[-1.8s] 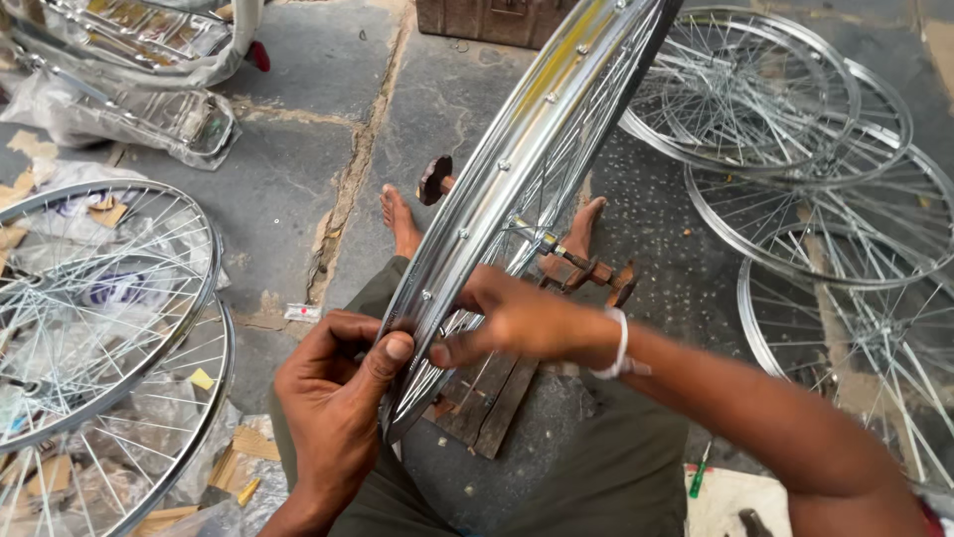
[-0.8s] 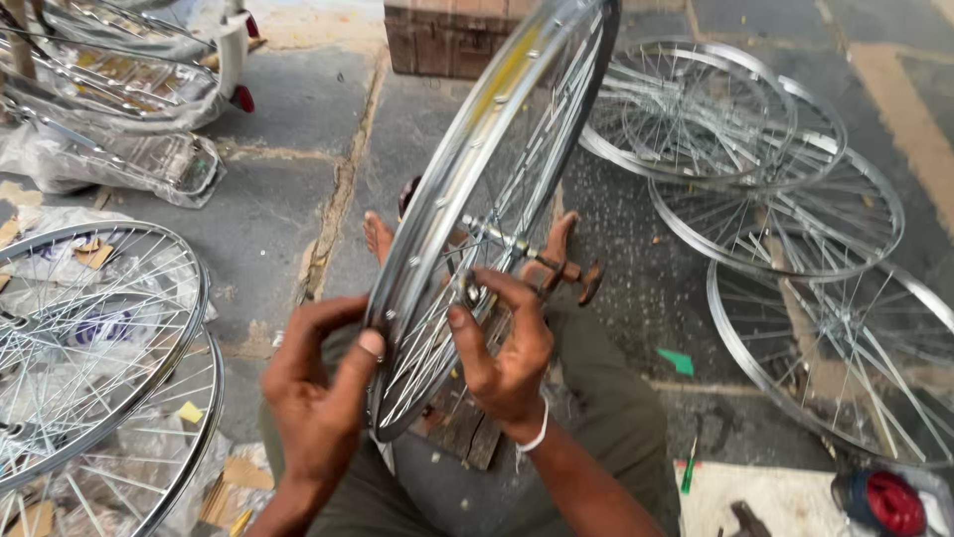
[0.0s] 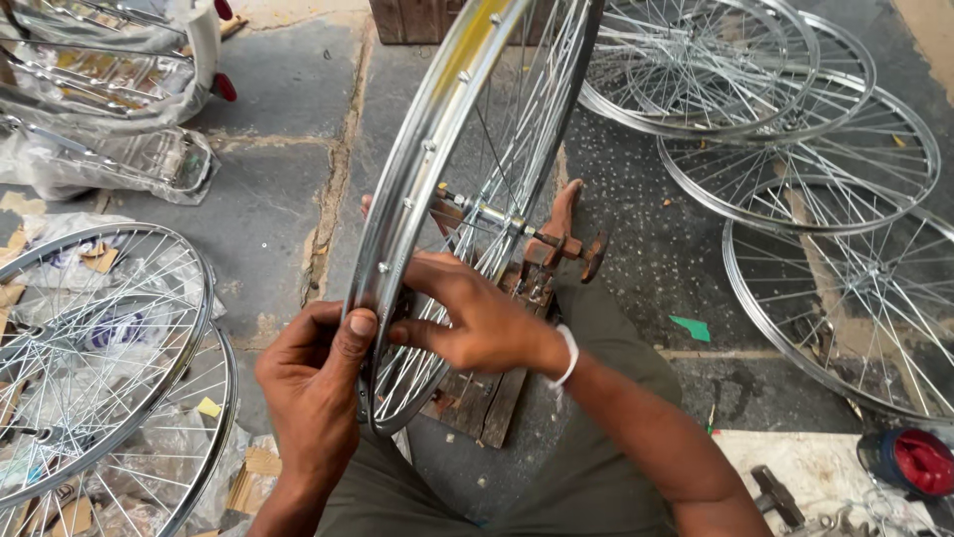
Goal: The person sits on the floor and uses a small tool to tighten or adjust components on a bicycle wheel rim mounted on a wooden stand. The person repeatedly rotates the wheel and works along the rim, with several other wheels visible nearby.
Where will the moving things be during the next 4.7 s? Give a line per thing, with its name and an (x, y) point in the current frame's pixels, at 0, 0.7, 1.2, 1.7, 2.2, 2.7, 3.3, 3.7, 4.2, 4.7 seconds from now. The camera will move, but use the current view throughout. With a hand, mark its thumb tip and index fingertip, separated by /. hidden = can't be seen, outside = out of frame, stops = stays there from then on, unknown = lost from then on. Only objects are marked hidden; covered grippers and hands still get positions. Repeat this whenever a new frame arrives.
chrome spoked bicycle wheel: (474, 186) (461, 194) (465, 195) (464, 194) (459, 207) (458, 229) (458, 242) (455, 249) (455, 250) (415, 220)
small round metal spoke wrench: (402, 303) (407, 305) (432, 295) (454, 287) (474, 279) (497, 369) (486, 380) stops
left hand: (362, 315)/(368, 312) (357, 318)/(360, 297) (361, 329)/(371, 322) (362, 325)/(369, 310) (365, 319)/(367, 283) (326, 371)/(353, 372) (405, 429)/(397, 424) (424, 419)/(412, 427) (424, 423)/(416, 422) (344, 344)/(270, 289)
right hand: (398, 342)/(382, 303) (395, 318)/(407, 283) (382, 350)/(368, 298) (377, 320)/(388, 309) (473, 301)/(483, 287) (476, 372)/(507, 366) (464, 373)/(493, 395) stops

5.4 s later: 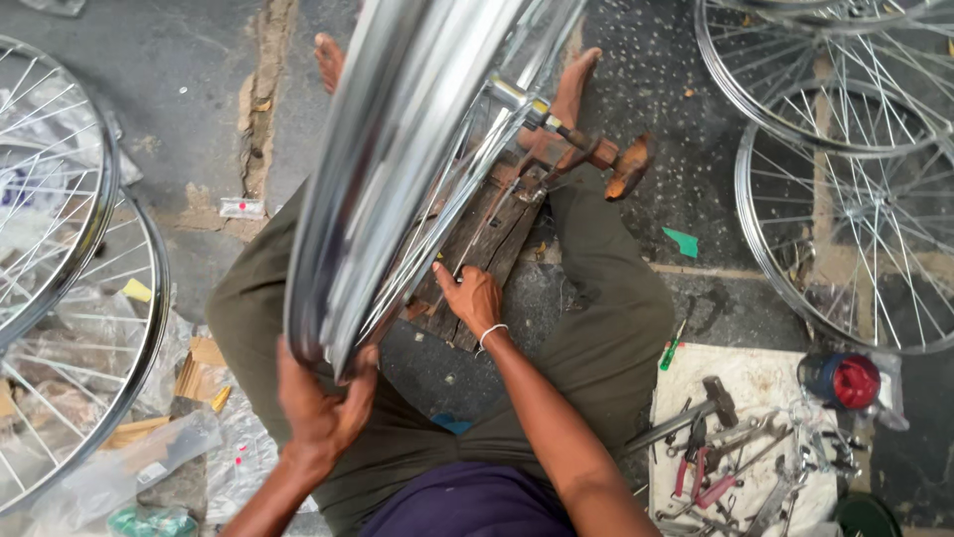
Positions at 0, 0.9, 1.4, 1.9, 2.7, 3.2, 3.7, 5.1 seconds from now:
chrome spoked bicycle wheel: (425, 131) (444, 120) (483, 92) (482, 97) (484, 70) (472, 86) (519, 79) (487, 93)
small round metal spoke wrench: (459, 277) (434, 286) (426, 302) (408, 339) hidden hidden (420, 302) (534, 293)
left hand: (369, 343)/(336, 322) (332, 363)/(330, 351) (390, 367)/(326, 307) (383, 403)/(323, 321) (390, 396)/(337, 315) (289, 364)/(280, 276) (335, 314)/(312, 320) (341, 276)/(356, 273)
right hand: (436, 268)/(465, 294) (436, 309)/(442, 293) (373, 342)/(311, 286) (355, 330)/(328, 293) (409, 322)/(368, 284) (430, 311)/(439, 270) (413, 310)/(399, 271) (532, 296)/(524, 295)

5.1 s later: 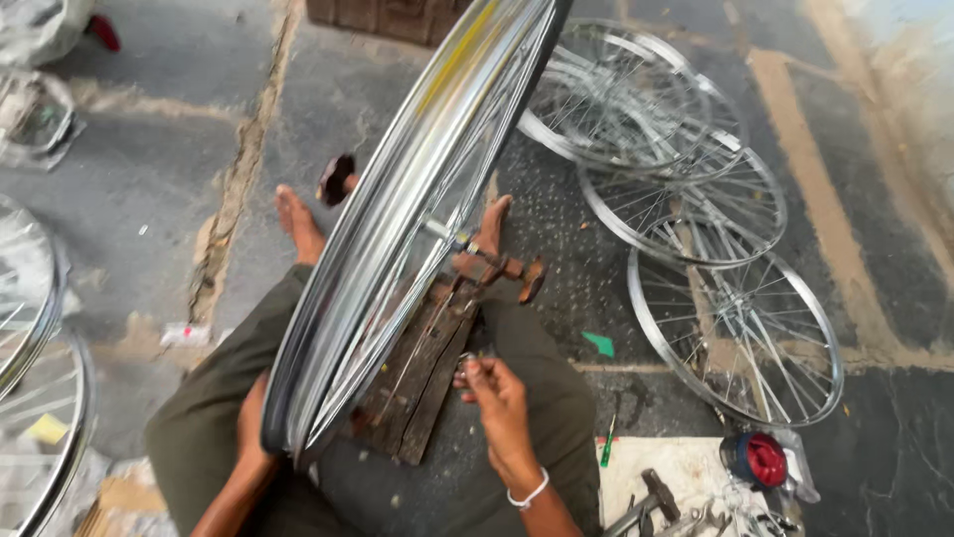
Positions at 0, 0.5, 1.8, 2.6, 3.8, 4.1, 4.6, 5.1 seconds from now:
chrome spoked bicycle wheel: (417, 216) (428, 223) (434, 228) (385, 244) (425, 230) (427, 218) (435, 229) (440, 221)
small round metal spoke wrench: (468, 365) (411, 457) (344, 453) (330, 468) (368, 403) (366, 405) (360, 408) (366, 386)
left hand: (293, 370)/(305, 370) (336, 370)/(334, 369) (343, 363)/(339, 361) (339, 364)/(331, 371) (283, 361)/(304, 394) (272, 413)/(299, 415) (312, 403)/(317, 372) (296, 365)/(331, 344)
right hand: (467, 367)/(460, 370) (407, 460)/(411, 462) (334, 441)/(340, 439) (298, 457)/(339, 469) (361, 418)/(371, 392) (351, 431)/(334, 379) (324, 378)/(348, 377) (391, 338)/(399, 322)

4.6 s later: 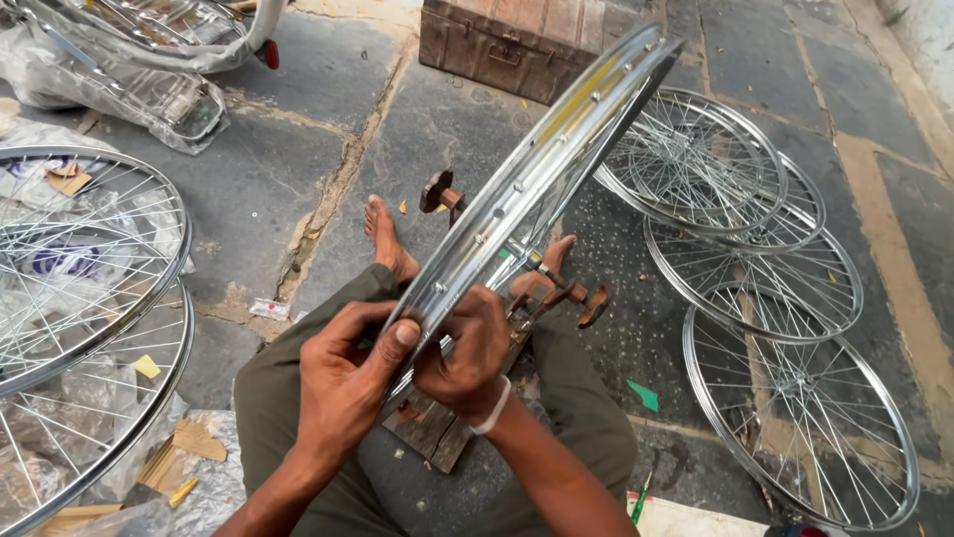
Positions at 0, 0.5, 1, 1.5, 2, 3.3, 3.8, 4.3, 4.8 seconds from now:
small round metal spoke wrench: (444, 343) (451, 328) (458, 314) (465, 299) hidden hidden hidden hidden (466, 326)
left hand: (407, 332)/(411, 314) (411, 287)/(431, 287) (418, 315)/(417, 307) (415, 303)/(415, 298) (406, 321)/(407, 286) (398, 342)/(399, 333) (410, 337)/(416, 331) (409, 313)/(426, 304) (413, 321)/(420, 293)
right hand: (420, 314)/(441, 314) (475, 299)/(484, 285) (447, 335)/(442, 284) (425, 305)/(446, 293) (475, 308)/(456, 290) (428, 366)/(418, 317) (429, 349)/(425, 314) (439, 324)/(455, 286) (449, 299)/(456, 278)

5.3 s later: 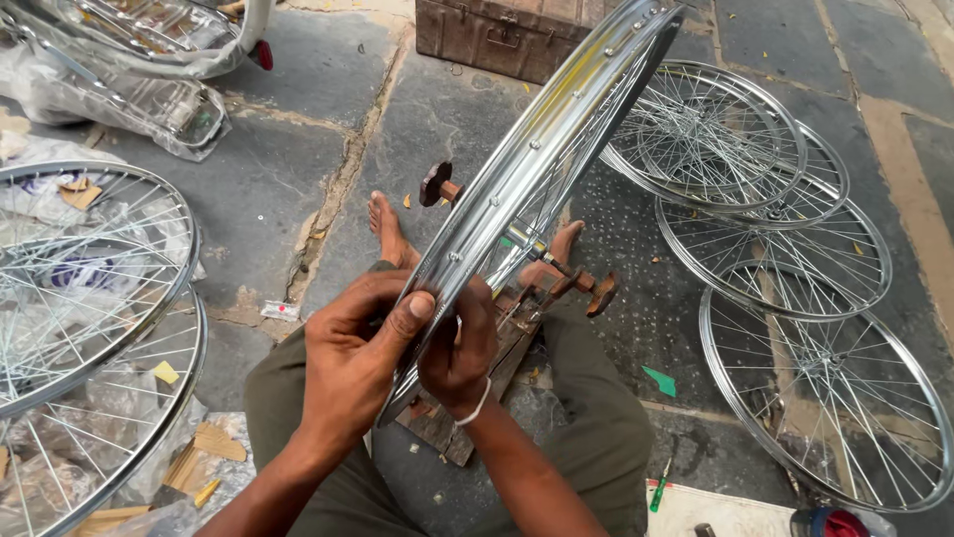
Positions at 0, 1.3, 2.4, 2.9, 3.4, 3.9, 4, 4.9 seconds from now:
chrome spoked bicycle wheel: (525, 206) (488, 231) (475, 247) (475, 250) (475, 251) (470, 248) (474, 240) (467, 248)
small round metal spoke wrench: (458, 325) (513, 340) (469, 381) stops
left hand: (420, 304)/(429, 294) (349, 331)/(380, 356) (423, 396)/(416, 392) (422, 398)/(415, 403) (421, 401)/(414, 407) (417, 399)/(404, 404) (415, 392)/(395, 383) (412, 413)/(397, 403)
right hand: (442, 311)/(452, 282) (512, 342)/(508, 352) (450, 367)/(471, 392) stops

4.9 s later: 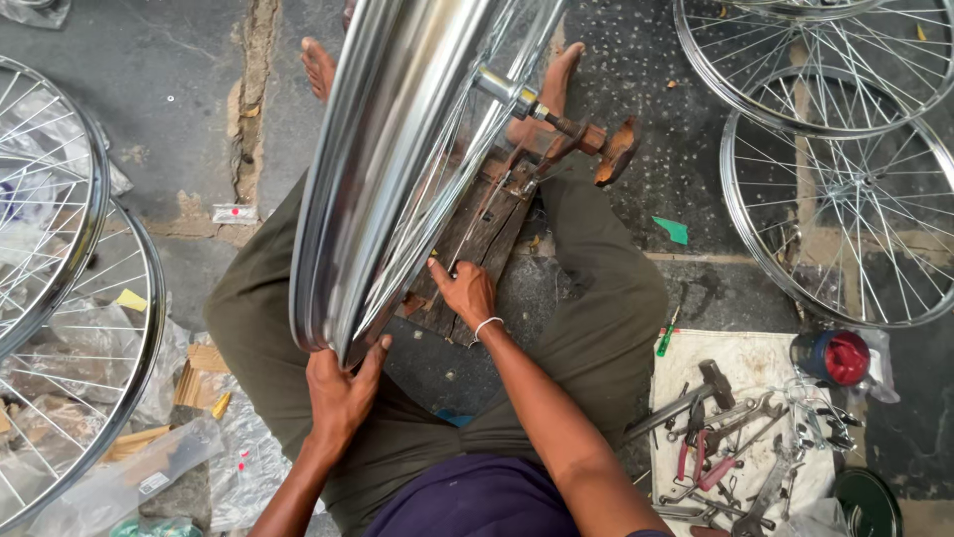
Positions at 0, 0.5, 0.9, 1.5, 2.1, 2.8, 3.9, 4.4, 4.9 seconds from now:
chrome spoked bicycle wheel: (422, 119) (427, 114) (415, 90) (484, 77) (490, 79) (493, 55) (512, 78) (487, 103) (486, 82)
small round metal spoke wrench: (453, 273) (454, 271) (427, 271) hidden hidden (396, 292) hidden hidden (442, 152)
left hand: (383, 340)/(364, 328) (372, 342)/(342, 322) (312, 339)/(308, 332) (313, 315)/(319, 293) (314, 325)/(307, 285) (317, 315)/(335, 282) (321, 282)/(322, 255) (308, 270)/(298, 232) (332, 231)/(313, 146)
right hand: (431, 262)/(460, 288) (430, 262)/(461, 288) (427, 287)/(435, 282) (359, 320)/(315, 265) (351, 322)/(305, 275) (351, 330)/(365, 298) (377, 273)/(339, 210) (322, 255)/(334, 234) (432, 191)/(446, 161)

